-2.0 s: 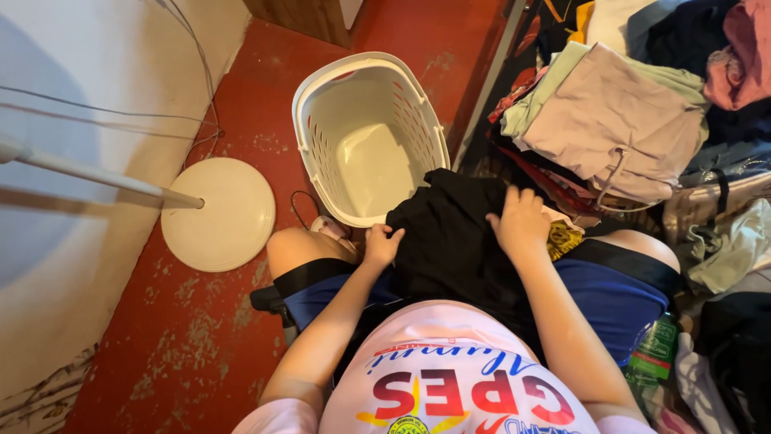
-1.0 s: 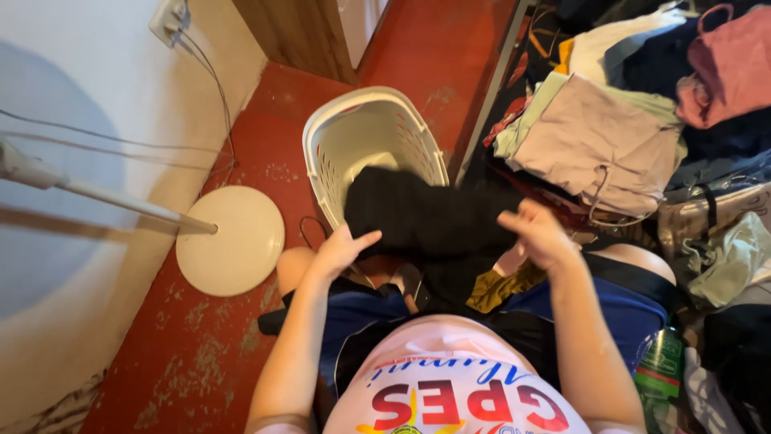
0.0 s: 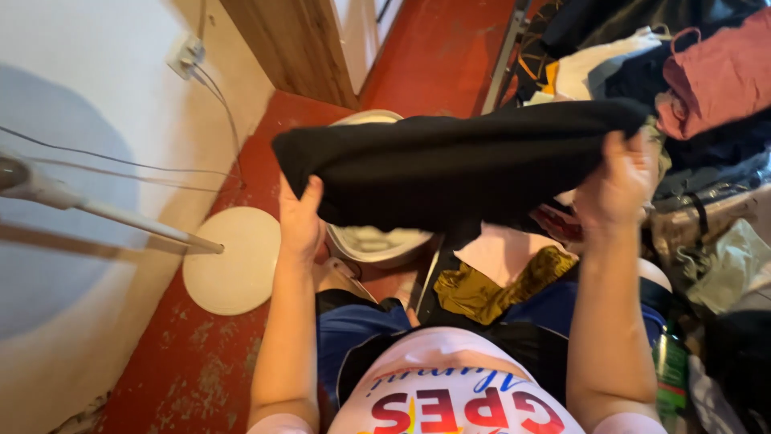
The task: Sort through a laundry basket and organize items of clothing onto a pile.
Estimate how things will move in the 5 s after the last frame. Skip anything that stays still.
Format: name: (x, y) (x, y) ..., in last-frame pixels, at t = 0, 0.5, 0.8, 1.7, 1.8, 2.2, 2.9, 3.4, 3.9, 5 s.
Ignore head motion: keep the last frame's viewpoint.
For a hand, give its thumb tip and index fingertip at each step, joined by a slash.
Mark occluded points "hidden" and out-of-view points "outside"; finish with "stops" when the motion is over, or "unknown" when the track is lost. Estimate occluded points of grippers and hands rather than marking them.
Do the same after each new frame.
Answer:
black garment: (458, 166) (502, 268) (495, 267) (458, 226) (469, 261) (488, 344) (452, 230) (460, 274) (464, 289) (765, 301)
left hand: (318, 177)/(309, 151) (415, 319)/(413, 274) (411, 331)/(417, 314) (319, 220)/(315, 209) (308, 238)/(294, 239) (441, 273)/(426, 270) (424, 165)/(412, 159) (428, 247)/(411, 183) (446, 250)/(453, 245) outside
right hand: (611, 130)/(615, 108) (608, 280)/(600, 263) (602, 286)/(596, 267) (601, 218)/(608, 205) (619, 246)/(641, 249) (502, 278)/(472, 260) (455, 283)/(457, 228) (474, 255)/(461, 235) (496, 326)/(475, 270) (629, 328)/(603, 315)

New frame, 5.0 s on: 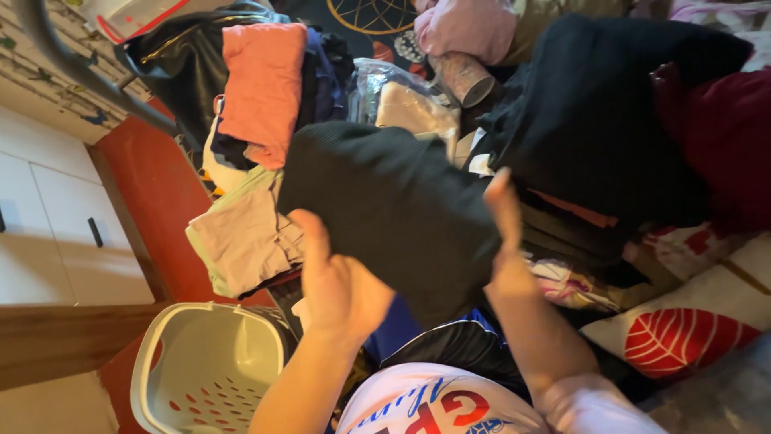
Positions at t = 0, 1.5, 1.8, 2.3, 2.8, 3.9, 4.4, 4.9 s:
black garment: (392, 211) (549, 85) hidden hidden hidden hidden hidden hidden
pale pink underwear: (302, 309) (302, 309) (302, 309) (311, 315) (305, 309) (216, 401) (251, 360) (272, 340)
left hand: (299, 213)/(374, 182) (395, 229)/(397, 198) (323, 313)/(316, 296) (338, 345)/(321, 310) (305, 317)/(303, 306) (183, 405)/(212, 358) (216, 390)/(226, 372) (239, 367)/(247, 348)
right hand: (428, 250)/(415, 256) (462, 194)/(459, 156) (373, 281)/(350, 259) (369, 294)/(358, 305) (366, 333)/(353, 311) (284, 379)/(260, 351) (279, 285)/(276, 284) (294, 275)/(286, 270)

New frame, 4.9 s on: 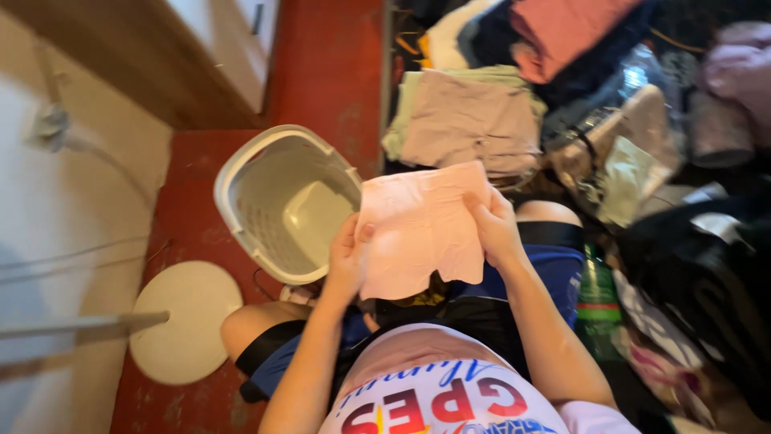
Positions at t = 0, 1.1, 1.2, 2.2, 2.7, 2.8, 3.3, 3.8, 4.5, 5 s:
pale pink underwear: (422, 229) (524, 204) (531, 206) (641, 147) (625, 154) stops
mustard yellow shorts: (424, 295) (424, 295) (424, 295) (424, 295) (424, 295) (424, 295) (432, 235) (367, 238) (338, 233) (308, 234)
left hand: (365, 226)/(374, 216) (503, 241)/(503, 211) (505, 242)/(494, 200) (494, 221)/(495, 207) (414, 211)/(412, 204) (417, 222)/(408, 207) (433, 246)/(420, 223) (293, 233)/(300, 213) (272, 277)/(286, 267) (262, 228)/(240, 209)
right hand: (467, 194)/(458, 184) (528, 216)/(529, 189) (533, 217)/(533, 190) (649, 160)/(692, 141) (549, 185)/(549, 182) (498, 212)/(495, 208) (438, 232)/(434, 217) (416, 212)/(413, 200) (419, 175)/(405, 149) (417, 211)/(383, 217)

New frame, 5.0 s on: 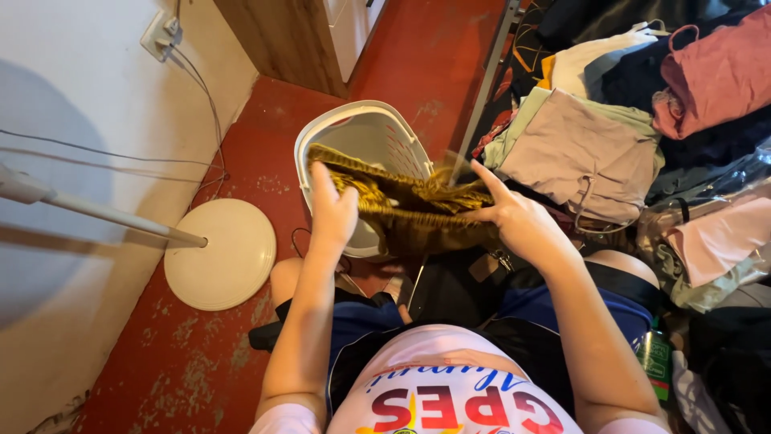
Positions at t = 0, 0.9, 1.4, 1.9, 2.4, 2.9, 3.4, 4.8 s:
mustard yellow shorts: (410, 207) (442, 270) (472, 205) (471, 267) (631, 123) (563, 184) (581, 165) (575, 163)
left hand: (351, 187)/(338, 163) (371, 208)/(378, 200) (466, 269)/(460, 224) (440, 282)/(445, 239) (560, 124)/(572, 74) (493, 229)/(511, 215) (533, 147)/(543, 136) (584, 141)/(562, 118)
right hand: (503, 223)/(466, 217) (526, 220)/(519, 207) (464, 249)/(499, 196) (497, 270)/(493, 218) (729, 145)/(720, 93) (605, 255)/(594, 233) (643, 182)/(637, 177) (576, 173)/(592, 140)

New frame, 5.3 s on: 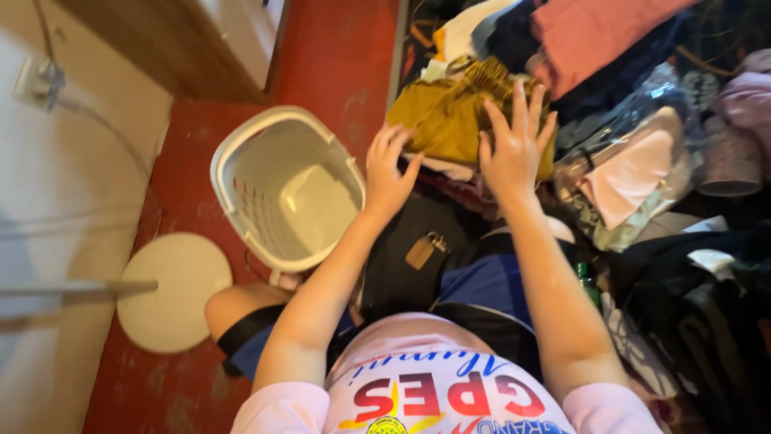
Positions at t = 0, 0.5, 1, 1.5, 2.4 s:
keys with brown tag: (423, 251) (412, 250) (437, 241) (467, 229) (467, 229)
white plastic laundry basket: (290, 188) (290, 188) (290, 188) (290, 180) (228, 195)
left hand: (420, 156)/(410, 132) (402, 264)/(400, 243) (399, 245)/(394, 233) (302, 237)/(317, 238) (298, 241)/(284, 235)
right hand: (484, 135)/(488, 103) (424, 249)/(411, 228) (457, 209)/(459, 204) (387, 274)/(375, 237) (295, 236)/(280, 200)

